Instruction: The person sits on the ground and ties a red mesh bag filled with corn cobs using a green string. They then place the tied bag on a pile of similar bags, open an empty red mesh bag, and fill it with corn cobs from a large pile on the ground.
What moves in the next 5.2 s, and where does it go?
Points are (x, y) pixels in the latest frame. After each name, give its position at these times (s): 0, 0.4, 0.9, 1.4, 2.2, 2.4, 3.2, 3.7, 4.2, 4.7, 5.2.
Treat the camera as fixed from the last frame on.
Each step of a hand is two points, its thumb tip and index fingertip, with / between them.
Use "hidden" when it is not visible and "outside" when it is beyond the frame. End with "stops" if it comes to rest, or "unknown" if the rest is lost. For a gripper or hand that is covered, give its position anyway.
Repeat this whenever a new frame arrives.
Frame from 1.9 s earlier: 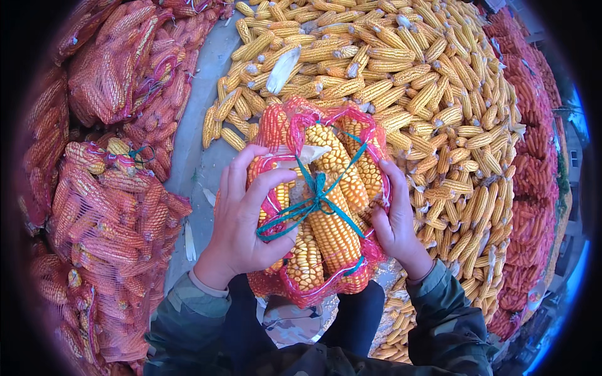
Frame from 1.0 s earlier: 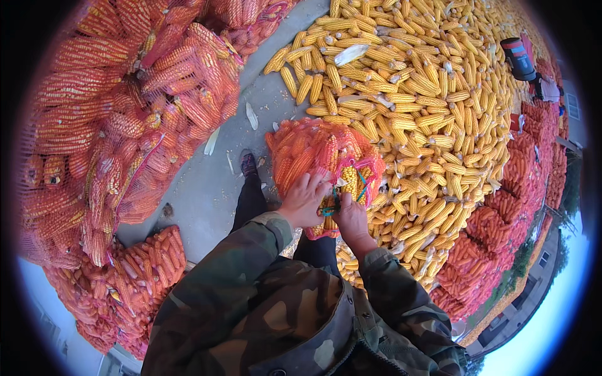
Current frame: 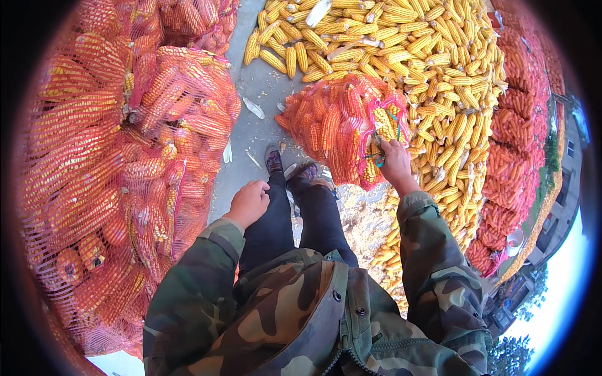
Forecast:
red mesh bag full of corn, tied with green string: (343, 127) (346, 126) (352, 135) (341, 145) (320, 200) (321, 214) (305, 273) (304, 289) (299, 307) (275, 331) (259, 319)
left hand: (265, 194)/(266, 188) (334, 183)/(335, 158) (361, 160)/(357, 143) (364, 175)/(364, 165) (327, 247)/(327, 237) (331, 259)/(329, 251) (311, 305)/(304, 299) (321, 314)/(313, 312) (319, 326)/(309, 324) (295, 346)/(285, 341) (269, 331)/(260, 331)
right hand: (378, 156)/(384, 150) (374, 156)/(375, 150) (371, 180)/(373, 175) (375, 189)/(384, 187) (336, 255)/(345, 252) (340, 265)/(347, 261) (316, 309)/(321, 305) (328, 318)/(331, 314) (327, 327)/(329, 324) (296, 347)/(294, 345) (281, 325)/(267, 323)

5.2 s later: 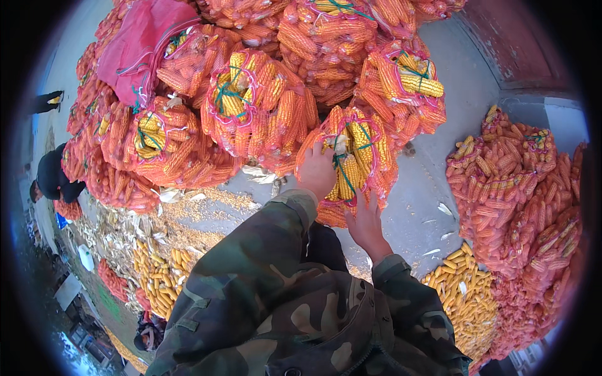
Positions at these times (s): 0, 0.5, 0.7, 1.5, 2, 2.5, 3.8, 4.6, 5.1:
open red mesh bag with green drawstring: (141, 45) (141, 45) (141, 45) (141, 45) (119, 52) (160, 92) (296, 219) outside (398, 312)
left hand: (328, 170)/(330, 150) (371, 291)/(356, 279) outside (152, 56)/(158, 65) (163, 54)/(166, 45) (234, 191)/(241, 173) (256, 88)/(275, 96) outside (456, 297)/(459, 293)
right hand: (350, 213)/(360, 190) (356, 204)/(361, 184) (343, 205)/(346, 187) (295, 198)/(302, 186) (229, 130)/(240, 119) (290, 125)/(284, 118) (309, 298)/(313, 281) outside (345, 323)/(350, 321)

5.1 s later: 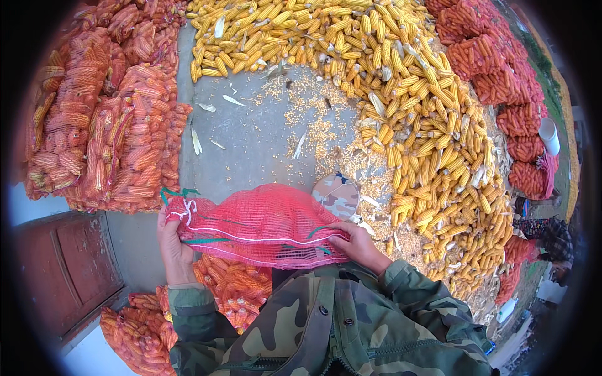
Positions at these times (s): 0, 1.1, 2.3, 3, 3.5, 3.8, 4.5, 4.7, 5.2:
open red mesh bag with green drawstring: (259, 227) (229, 194) (232, 51) (222, 45) (257, 41) (254, 40) (158, 39) (179, 27) (241, 54)
round camouflage stool: (336, 196) (336, 196) (336, 196) (336, 196) (336, 196) (336, 196) (336, 196) (336, 196) (281, 146)
left hand: (175, 210)/(171, 196) (160, 185)/(151, 168) (176, 37)/(180, 41) (191, 48)/(195, 52) (223, 33)/(216, 41) (222, 42)/(225, 42) (123, 26)/(124, 31) (156, 6)/(156, 10) (236, 46)/(238, 50)
right hand: (332, 240)/(330, 226) (316, 150)/(309, 159) (316, 53)/(312, 49) (251, 41)/(236, 52) (277, 30)/(263, 38) (281, 22)/(269, 28) (195, 34)/(184, 42) (220, 32)/(209, 40) (283, 100)/(290, 104)

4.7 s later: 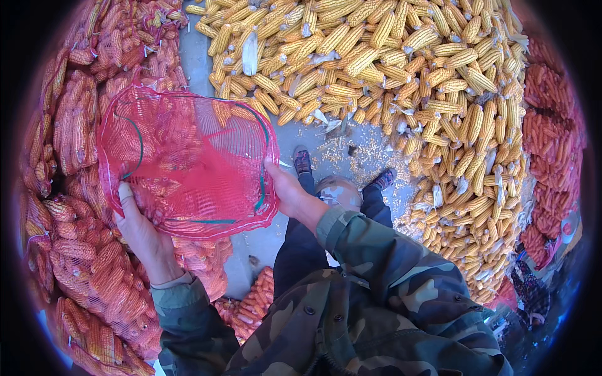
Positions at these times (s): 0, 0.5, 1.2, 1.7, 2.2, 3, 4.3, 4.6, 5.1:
open red mesh bag with green drawstring: (188, 164) (293, 124) (312, 121) (295, 137) (297, 148) (301, 140) (319, 143) stops
round camouflage stool: (339, 196) (337, 199) (327, 209) (333, 210) stops
orange-yellow corn cob: hidden hidden hidden hidden hidden hidden hidden (393, 136) (319, 141)
left hand: (121, 184)/(125, 174) (287, 121)/(290, 122) (308, 134)/(307, 122) (293, 140)/(292, 123) (287, 133)/(280, 126) (303, 142)/(301, 140) (319, 131)/(328, 134) (337, 148)/(336, 136) (330, 157)/(332, 142)
right hand: (269, 157)/(252, 165) (345, 185)/(349, 179) (332, 216)/(332, 206) (333, 135)/(338, 130) (325, 165)/(326, 151) (340, 103)/(336, 76) (434, 115)/(435, 101) (395, 142)/(405, 131) (411, 120)/(417, 116)

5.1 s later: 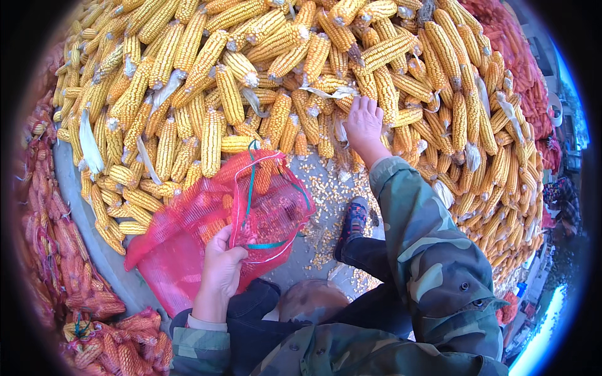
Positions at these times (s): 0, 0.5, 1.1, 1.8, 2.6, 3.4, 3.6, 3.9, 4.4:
open red mesh bag with green drawstring: (218, 226) (220, 234) (216, 235) (221, 225) (222, 231) (221, 238) (221, 237) (216, 232) (216, 232)
short yellow corn cob: hidden (340, 143) (269, 259) hidden hidden hidden hidden hidden hidden
corn cob with white husk scrap: hidden hidden (345, 137) (314, 187) hidden hidden hidden hidden hidden
yellow corn cob: (387, 94) (387, 94) (387, 94) (387, 94) (362, 128) (255, 211) (255, 211) hidden hidden
large yellow corn cob: (384, 53) (384, 53) (384, 53) (384, 53) (384, 53) (378, 57) (382, 63) (369, 212) (378, 342)
left hand: (248, 248)/(242, 220) (239, 258)/(233, 241) (250, 274)/(231, 218) (246, 220)/(246, 209) (233, 209)/(251, 206) (222, 214)/(239, 209) (225, 212)/(232, 210) (335, 242)/(316, 202) (360, 301)/(362, 282)
right hand: (351, 114)/(356, 102) (331, 149)/(342, 130) (331, 149)/(347, 136) (323, 198)/(318, 190) (370, 149)/(363, 133) (364, 107)/(362, 100) (390, 94)/(386, 92) (404, 147)/(385, 141) (392, 193)/(383, 203)

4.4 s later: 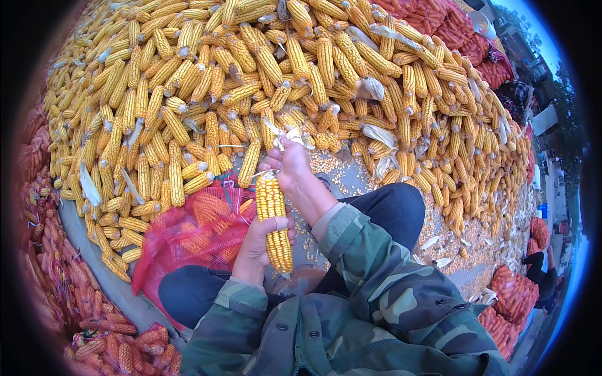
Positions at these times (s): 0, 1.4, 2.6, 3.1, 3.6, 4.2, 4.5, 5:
open red mesh bag with green drawstring: (196, 235) (196, 235) (196, 235) (196, 235) (196, 235) (205, 236) (211, 229) (209, 234)
large yellow corn cob: (274, 221) (248, 161) (268, 153) (319, 160) (302, 163) (230, 195) (211, 197) hidden
left hand: (285, 219)/(288, 208) (275, 192)/(258, 183) (269, 180)/(262, 177) (310, 172)/(304, 169) (301, 199)/(277, 184) (212, 221)/(210, 209) (194, 218)/(186, 203) (208, 231)/(209, 229)
right hand: (286, 132)/(279, 141) (282, 45)/(294, 39) (299, 142)/(296, 135) (420, 258)/(428, 258) (300, 170)/(302, 173) (246, 213)/(240, 205) (269, 225)/(259, 222) (265, 178)/(263, 166)

